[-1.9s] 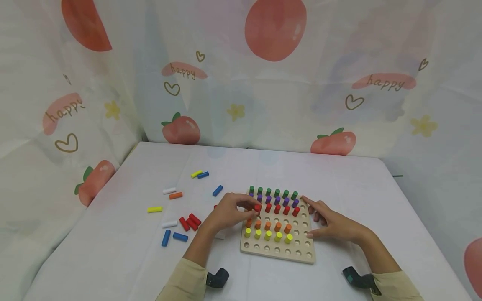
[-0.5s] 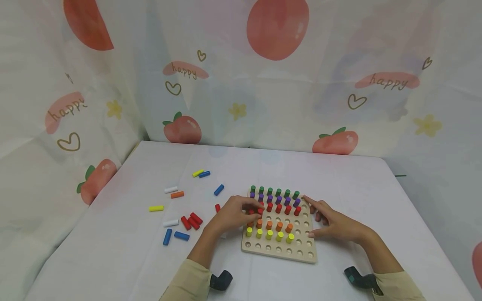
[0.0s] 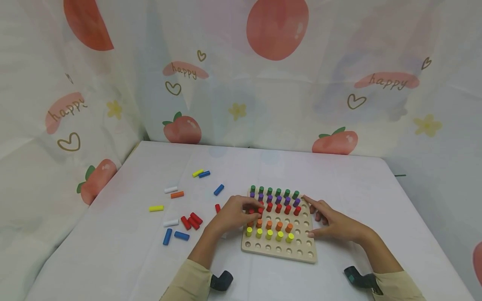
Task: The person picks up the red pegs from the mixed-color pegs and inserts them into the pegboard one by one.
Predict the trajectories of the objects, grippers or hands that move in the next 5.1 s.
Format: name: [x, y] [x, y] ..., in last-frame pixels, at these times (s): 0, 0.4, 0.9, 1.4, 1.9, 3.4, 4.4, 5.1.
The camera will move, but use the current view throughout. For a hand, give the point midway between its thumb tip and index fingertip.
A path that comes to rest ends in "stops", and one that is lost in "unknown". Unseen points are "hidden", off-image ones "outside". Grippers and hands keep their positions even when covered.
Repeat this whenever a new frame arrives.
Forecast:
red peg: [218, 208] [218, 208] [218, 208] [218, 208] [218, 208] hidden hidden [206, 209]
left hand: [271, 212] [271, 212] [271, 212] [271, 212] [271, 212] [258, 209] [234, 211] [219, 209]

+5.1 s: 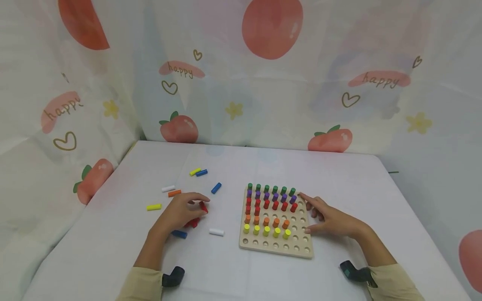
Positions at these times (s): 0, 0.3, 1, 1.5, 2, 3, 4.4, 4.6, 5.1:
red peg: [203, 207] [202, 209] [202, 207] [202, 208] [197, 202] [200, 201] [243, 193] [247, 193] [256, 197]
left hand: [216, 207] [213, 208] [210, 206] [208, 205] [208, 202] [212, 202] [253, 194] [257, 195] [267, 198]

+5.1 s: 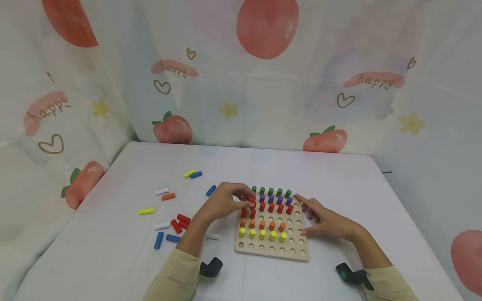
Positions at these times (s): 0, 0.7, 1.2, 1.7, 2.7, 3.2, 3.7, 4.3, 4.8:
red peg: [252, 199] [263, 208] [263, 213] stops
left hand: [263, 200] [274, 210] [274, 214] [274, 213] [273, 214] [269, 211] [242, 208] [217, 209] [198, 213]

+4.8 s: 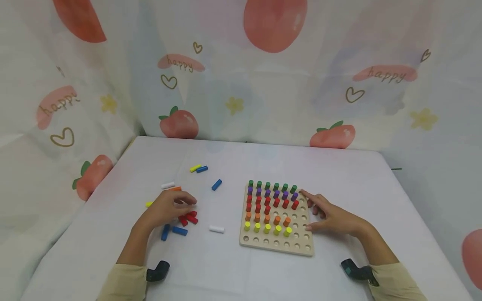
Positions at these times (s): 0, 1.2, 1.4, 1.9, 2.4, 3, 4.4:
red peg: [192, 213] [191, 205] [192, 206] [195, 205] [198, 203] [213, 196] [255, 200]
left hand: [204, 207] [202, 203] [204, 202] [207, 205] [209, 205] [225, 198] [264, 201]

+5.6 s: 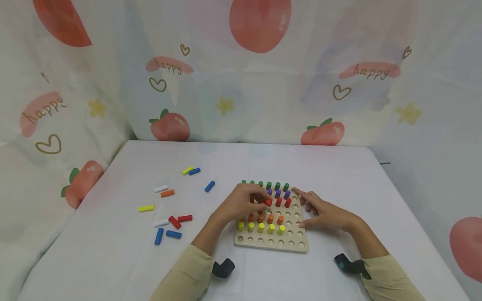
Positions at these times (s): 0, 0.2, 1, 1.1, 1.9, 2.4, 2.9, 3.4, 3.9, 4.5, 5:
left hand: [278, 203] [281, 205] [281, 208] [280, 207] [281, 207] [281, 208] [280, 208] [268, 207] [249, 205] [212, 202] [198, 210]

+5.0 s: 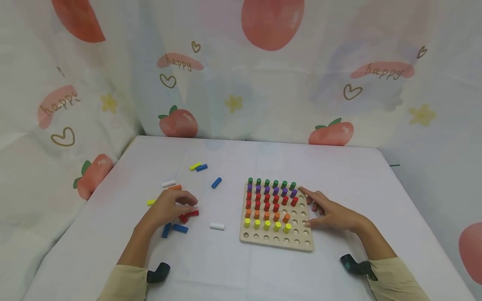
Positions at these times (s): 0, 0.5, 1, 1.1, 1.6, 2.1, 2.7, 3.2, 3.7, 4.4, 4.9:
red peg: [192, 213] [191, 212] [191, 212] [191, 211] [191, 212] [191, 207] [195, 204] [207, 195] [221, 191] [242, 191] [252, 191]
left hand: [205, 206] [200, 210] [197, 208] [198, 208] [199, 209] [202, 203] [207, 208] [219, 198] [233, 194] [254, 193] [263, 194]

